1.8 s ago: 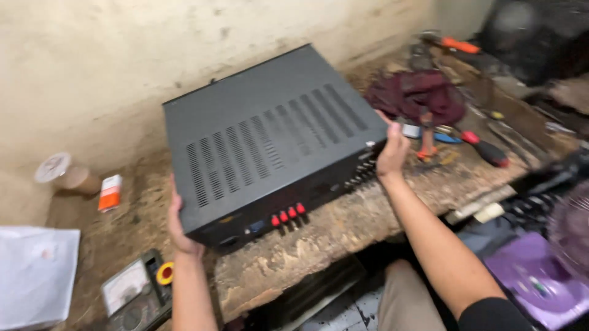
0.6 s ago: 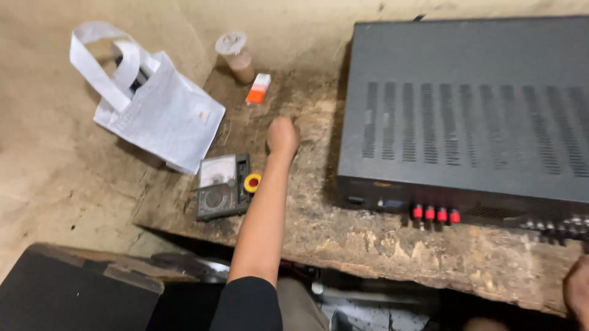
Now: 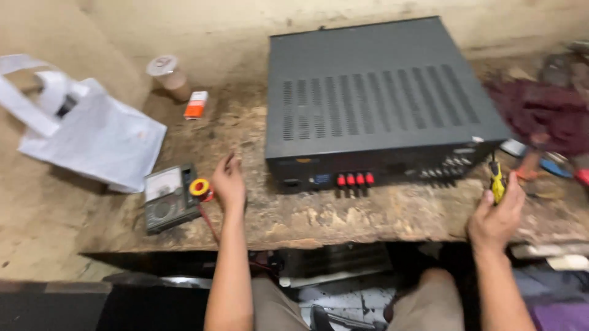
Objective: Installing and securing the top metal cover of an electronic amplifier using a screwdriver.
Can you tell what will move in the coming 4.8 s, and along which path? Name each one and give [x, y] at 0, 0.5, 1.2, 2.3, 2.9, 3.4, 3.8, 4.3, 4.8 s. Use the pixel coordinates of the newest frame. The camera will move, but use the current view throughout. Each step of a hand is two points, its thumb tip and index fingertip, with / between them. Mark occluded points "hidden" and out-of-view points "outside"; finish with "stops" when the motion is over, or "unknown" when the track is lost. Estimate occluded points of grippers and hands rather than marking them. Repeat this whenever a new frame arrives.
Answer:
yellow and black screwdriver: [496, 177] [517, 215] [372, 246] [409, 212] [404, 201] [405, 200] [401, 203] [410, 204] [416, 201]
small screw: hidden hidden [334, 196] [387, 156] [383, 147] stops
left hand: [235, 161]/[234, 152] [277, 189]/[283, 188] [333, 193]/[338, 193] [386, 163]/[394, 158] [385, 158]/[393, 154] [388, 162]/[396, 160] [396, 169]/[401, 171] [393, 168]/[412, 170] [399, 160]/[409, 165]
right hand: [493, 192]/[513, 174] [511, 221]/[538, 212] [382, 272]/[381, 247] [412, 235]/[417, 209] [404, 221]/[410, 197] [411, 217]/[414, 195] [421, 212]/[396, 203] [443, 224]/[399, 235] [450, 219]/[411, 217]

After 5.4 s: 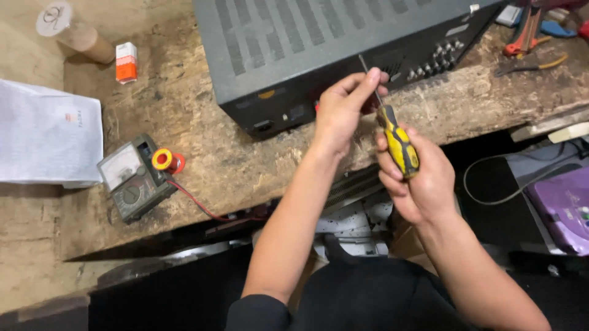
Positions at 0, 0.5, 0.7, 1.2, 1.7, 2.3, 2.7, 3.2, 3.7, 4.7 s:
yellow and black screwdriver: [389, 121] [394, 124] [376, 110] [382, 130] [397, 113] [377, 124] [387, 128] [400, 111] [404, 120] [394, 115]
left hand: [377, 71]/[381, 77] [373, 72]/[365, 103] [338, 28]/outside [344, 28]/outside [360, 21]/outside [346, 23]/outside [344, 32]/outside [344, 71]/[340, 67] [399, 69]/[395, 86] [149, 78]/[147, 76]
right hand: [407, 128]/[384, 121] [414, 125]/[383, 127] [362, 119]/[364, 123] [394, 117]/[360, 131] [411, 99]/[386, 119] [394, 117]/[377, 148] [385, 132]/[387, 129] [394, 120]/[407, 106] [388, 148]/[428, 126] [399, 109]/[379, 121]

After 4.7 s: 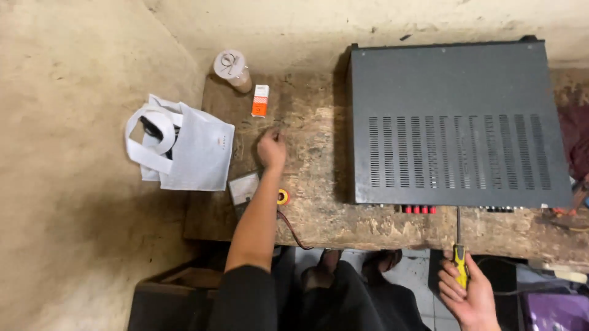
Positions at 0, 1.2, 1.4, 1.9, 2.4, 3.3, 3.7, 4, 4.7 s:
yellow and black screwdriver: [459, 256] [471, 263] [518, 268] outside [577, 268] [562, 270] [552, 266] [542, 260] [540, 260]
small screw: hidden hidden [481, 211] [549, 218] [554, 212] [554, 212] [545, 211] [536, 209] [535, 207]
left hand: [281, 134]/[279, 130] [408, 195]/[410, 196] [485, 205]/[486, 203] [538, 218]/[537, 216] [544, 213]/[539, 212] [552, 231]/[553, 229] [545, 231]/[535, 228] [537, 221]/[539, 225] [546, 222]/[531, 223]
right hand: [462, 252]/[449, 255] [469, 277]/[472, 261] [521, 285]/[526, 261] outside [579, 281]/[580, 262] [573, 269]/[551, 268] [539, 282]/[565, 272] [559, 267]/[529, 266] [544, 280]/[571, 282]

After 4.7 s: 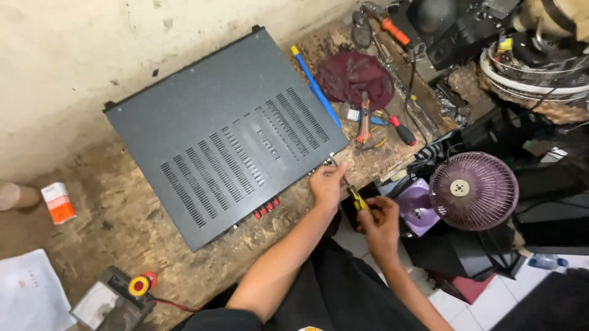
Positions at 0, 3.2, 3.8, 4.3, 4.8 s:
yellow and black screwdriver: [355, 196] [365, 185] [324, 213] [279, 279] [254, 311]
left hand: [345, 164]/[340, 169] [97, 204]/[101, 206] [145, 253]/[157, 261] [223, 263]/[231, 252] [215, 267]/[227, 257]
right hand: [363, 210]/[379, 198] [363, 201]/[369, 186] [323, 225]/[327, 215] [283, 294]/[278, 273] [254, 326]/[254, 304]

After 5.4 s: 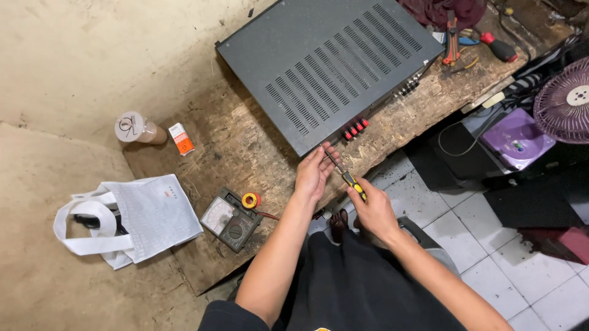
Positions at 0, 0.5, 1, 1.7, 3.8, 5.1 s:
left hand: [321, 148]/[328, 144] [320, 147]/[327, 144] [323, 150]/[331, 145] [334, 155]/[331, 157] [366, 144]/[367, 143] [319, 148]/[327, 151]
right hand: [350, 191]/[351, 179] [349, 189]/[350, 178] [349, 183]/[344, 181] [362, 178]/[352, 182] [353, 182]/[351, 180] [352, 174]/[346, 186]

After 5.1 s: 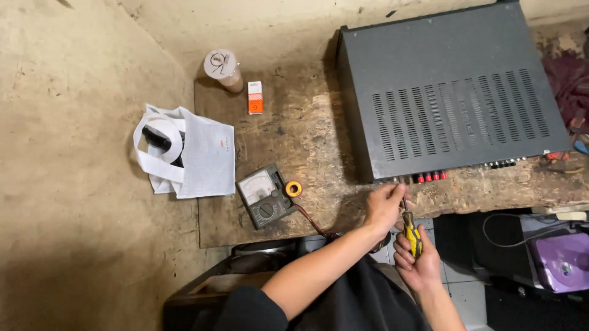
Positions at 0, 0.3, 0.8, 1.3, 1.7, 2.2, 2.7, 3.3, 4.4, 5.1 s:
yellow and black screwdriver: [410, 226] [413, 222] [427, 229] [418, 253] [395, 248] [401, 251] [413, 240] [496, 157] outside outside
small screw: hidden hidden hidden hidden [375, 209] [380, 211] [398, 201] hidden [352, 18] [348, 19]
left hand: [403, 186]/[410, 192] [405, 188]/[408, 195] [298, 121]/[294, 120] [318, 141]/[314, 139] [376, 203]/[375, 202] [380, 206]/[382, 206] [398, 199]/[400, 196] [463, 141]/[454, 130] [361, 73]/[338, 62] [358, 78]/[340, 69]
right hand: [418, 225]/[406, 233] [413, 229]/[419, 216] [422, 236]/[426, 229] [412, 259]/[415, 251] [393, 255]/[395, 241] [399, 259]/[398, 246] [414, 247]/[419, 243] [492, 168]/[502, 153] outside outside

